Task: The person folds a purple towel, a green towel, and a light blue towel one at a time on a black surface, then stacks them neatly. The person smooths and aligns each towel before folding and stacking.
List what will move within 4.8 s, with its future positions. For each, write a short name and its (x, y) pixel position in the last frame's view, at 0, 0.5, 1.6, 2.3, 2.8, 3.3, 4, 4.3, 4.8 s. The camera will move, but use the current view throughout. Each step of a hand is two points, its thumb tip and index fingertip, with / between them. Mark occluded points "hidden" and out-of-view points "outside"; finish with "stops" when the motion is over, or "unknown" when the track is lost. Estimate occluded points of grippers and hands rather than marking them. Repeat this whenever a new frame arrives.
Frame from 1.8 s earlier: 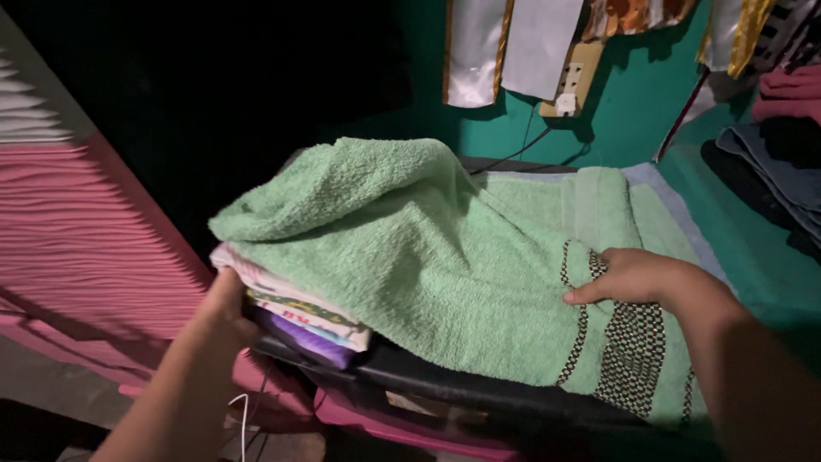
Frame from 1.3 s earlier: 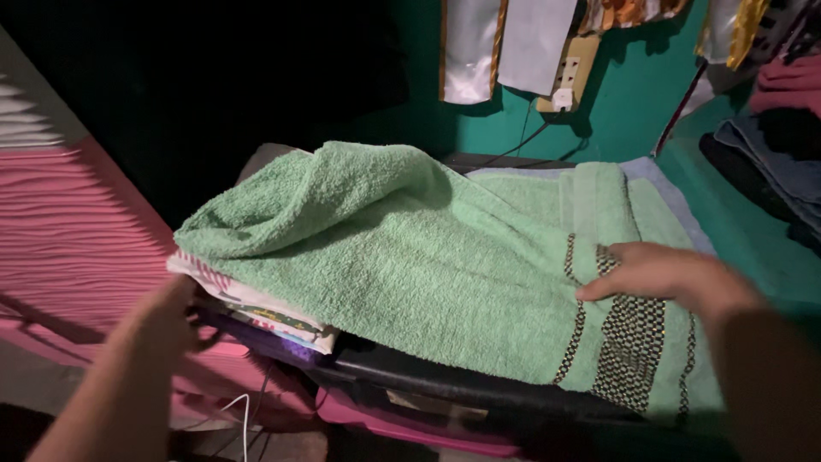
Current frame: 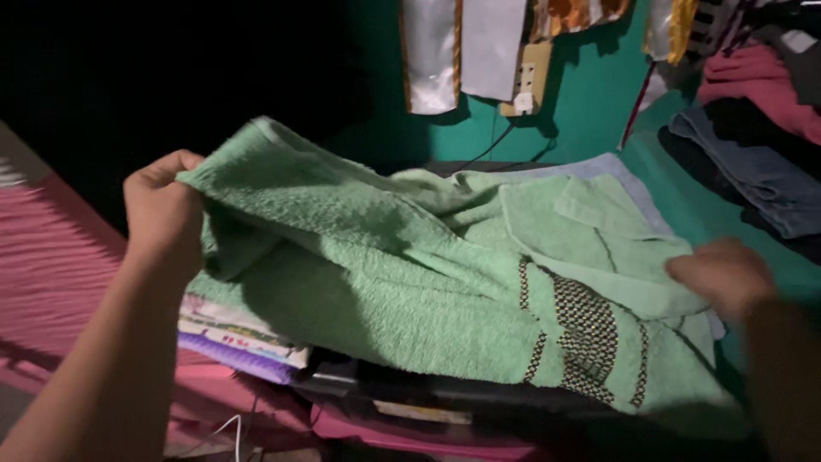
green towel with dark stripes: (443, 276) (448, 281) (440, 280) (458, 279) (453, 271) (458, 270) (454, 274) (449, 277) (459, 279)
left hand: (208, 178)/(214, 176) (296, 229)/(301, 219) (348, 179)/(287, 147) (282, 168)/(264, 161) (275, 142)/(267, 112) (229, 134)/(244, 132) (314, 174)/(322, 167) (295, 227)/(303, 205) (278, 144)/(281, 141)
right hand: (669, 268)/(688, 268) (662, 251)/(665, 233) (590, 230)/(583, 207) (632, 191)/(647, 174) (620, 212)/(621, 206) (643, 191)/(684, 165) (636, 189)/(669, 178) (651, 217)/(622, 198) (664, 225)/(668, 222)

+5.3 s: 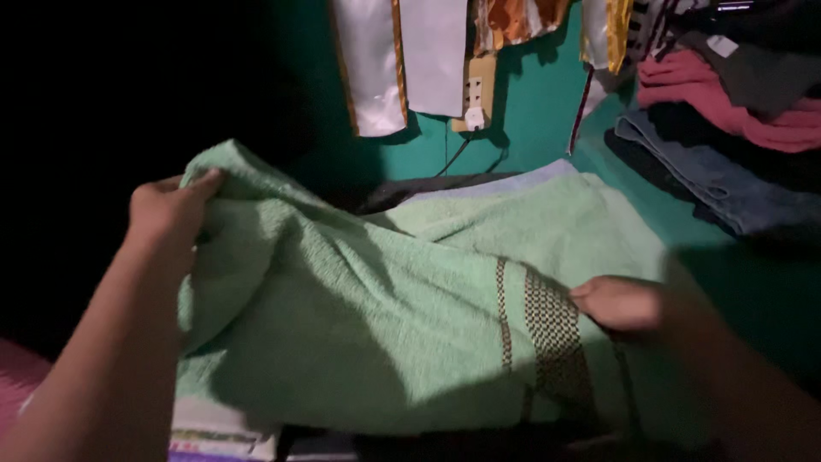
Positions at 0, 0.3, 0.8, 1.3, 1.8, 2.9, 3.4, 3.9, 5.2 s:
green towel with dark stripes: (423, 308) (400, 309) (388, 332) (413, 288) (416, 298) (394, 268) (401, 294) (380, 292) (361, 299)
left hand: (214, 176)/(192, 181) (203, 162)/(196, 173) (171, 161)/(182, 174) (90, 132)/(74, 142) (134, 169)/(119, 180) (101, 153)/(68, 155) (157, 224)/(126, 219) (98, 322)/(91, 330) (67, 287)/(43, 251)
right hand: (569, 306)/(561, 320) (525, 284)/(508, 296) (537, 290)/(548, 284) (648, 196)/(663, 178) (566, 173)/(580, 159) (583, 123)/(601, 115) (545, 213)/(555, 180) (628, 302)/(656, 300) (617, 237)/(595, 247)

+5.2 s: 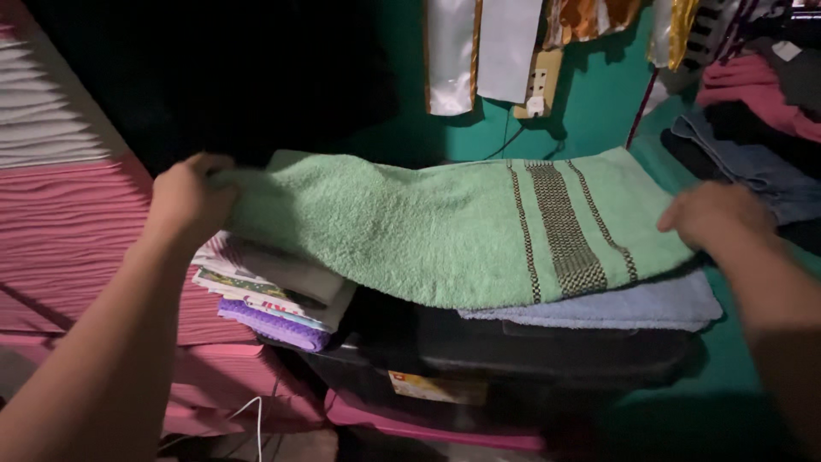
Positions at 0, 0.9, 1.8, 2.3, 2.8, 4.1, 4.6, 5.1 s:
green towel with dark stripes: (449, 231) (467, 240) (535, 215) (564, 239) (573, 241) (615, 241) (615, 254) (605, 258)
left hand: (240, 178)/(226, 150) (240, 235)/(209, 254) (477, 175)/(473, 140) (501, 263)/(480, 232) (576, 343)/(583, 263) (509, 166)/(505, 154) (529, 139)/(519, 146) (512, 135)/(500, 140)
right hand: (692, 215)/(668, 224) (701, 274)/(729, 278) (573, 158)/(559, 148) (666, 260)/(694, 257) (599, 181)/(611, 178) (681, 95)/(666, 102) (727, 106)/(719, 116) (689, 128)/(709, 120)

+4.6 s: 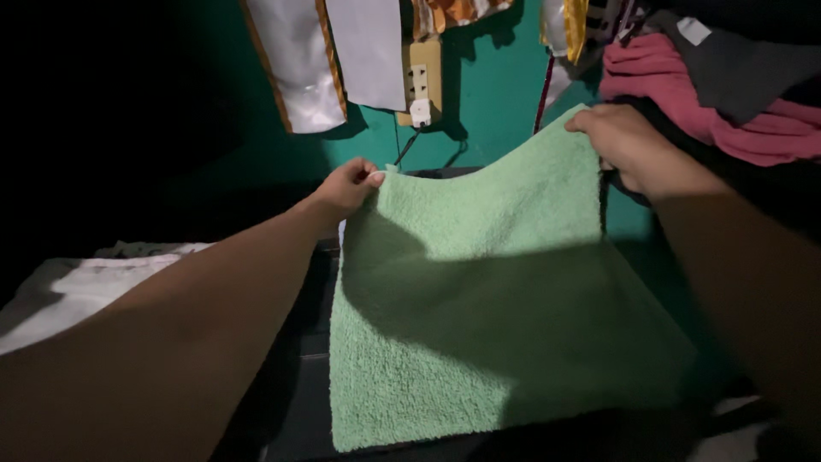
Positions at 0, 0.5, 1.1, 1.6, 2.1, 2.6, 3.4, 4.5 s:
green towel with dark stripes: (488, 295) (483, 296) (485, 277) (475, 285) (434, 297) (355, 342) (299, 399) (352, 366)
left hand: (381, 173)/(375, 179) (363, 169)/(355, 173) (363, 168)/(344, 166) (391, 251)/(361, 223) (343, 308)/(338, 333) (210, 296)/(176, 277) outside/(367, 362) (253, 360)/(329, 363)
right hand: (572, 123)/(568, 131) (546, 142)/(565, 130) (547, 155)/(542, 148) (503, 225)/(509, 188) (522, 292)/(571, 269) (495, 287)/(506, 262) (377, 345)/(410, 354) (420, 230)/(411, 255)

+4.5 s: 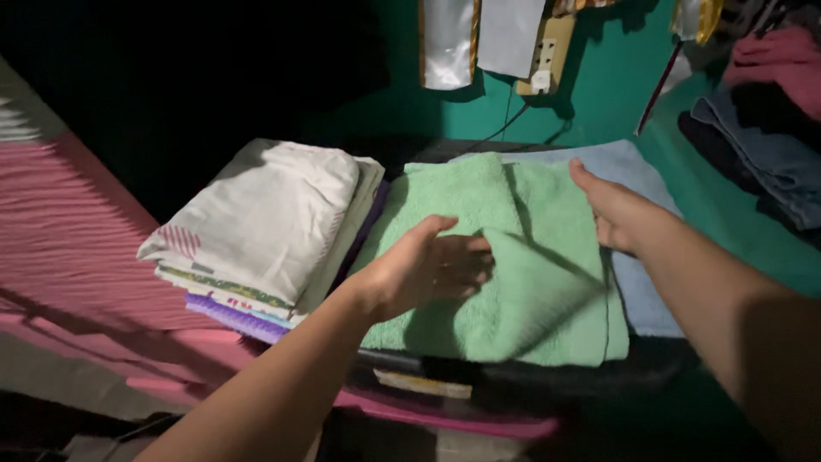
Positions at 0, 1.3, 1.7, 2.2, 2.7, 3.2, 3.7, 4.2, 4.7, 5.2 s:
green towel with dark stripes: (494, 263) (482, 252) (477, 256) (470, 248) (522, 259) (508, 261) (497, 248) (494, 210) (529, 173) (524, 270)
left hand: (451, 219)/(487, 249) (452, 78)/(454, 102) (458, 96)/(463, 108) (456, 51)/(464, 60) (538, 86)/(545, 95) (550, 183)/(544, 181) (476, 283)/(445, 224) (498, 241)/(497, 174) (407, 44)/(465, 44) (418, 269)/(416, 273)
right hand: (571, 163)/(545, 191) (535, 203)/(535, 152) (567, 309)/(542, 245) (505, 292)/(517, 308) (599, 298)/(591, 310) (612, 315)/(618, 323) (606, 292)/(622, 311) (603, 167)/(572, 161) (652, 172)/(624, 160) (612, 259)/(627, 281)

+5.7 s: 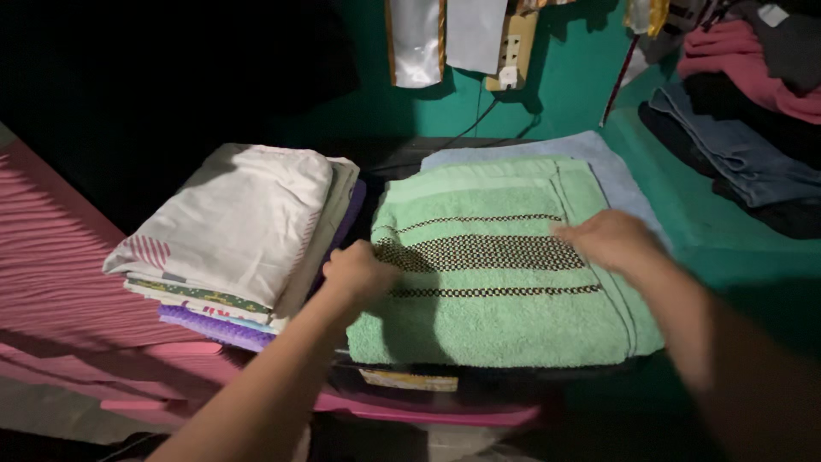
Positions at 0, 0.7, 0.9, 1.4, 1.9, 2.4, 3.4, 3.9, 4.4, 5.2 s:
green towel with dark stripes: (494, 263) (492, 273) (489, 274) (500, 273) (512, 267) (536, 269) (573, 250) (545, 256) (526, 285) (540, 296)
left hand: (402, 278)/(375, 251) (464, 182)/(465, 188) (475, 194)/(480, 205) (468, 172)/(474, 184) (523, 151)/(494, 131) (571, 237)/(576, 226) (472, 175)/(486, 145) (387, 133)/(407, 119) (376, 183)/(370, 184) (625, 205)/(635, 212)
right hand: (554, 237)/(581, 244) (505, 201)/(501, 220) (523, 173)/(502, 190) (487, 186)/(483, 170) (515, 183)/(513, 168) (623, 172)/(611, 148) outside/(750, 172) (768, 223)/(706, 157) (670, 194)/(678, 169) (679, 213)/(702, 190)

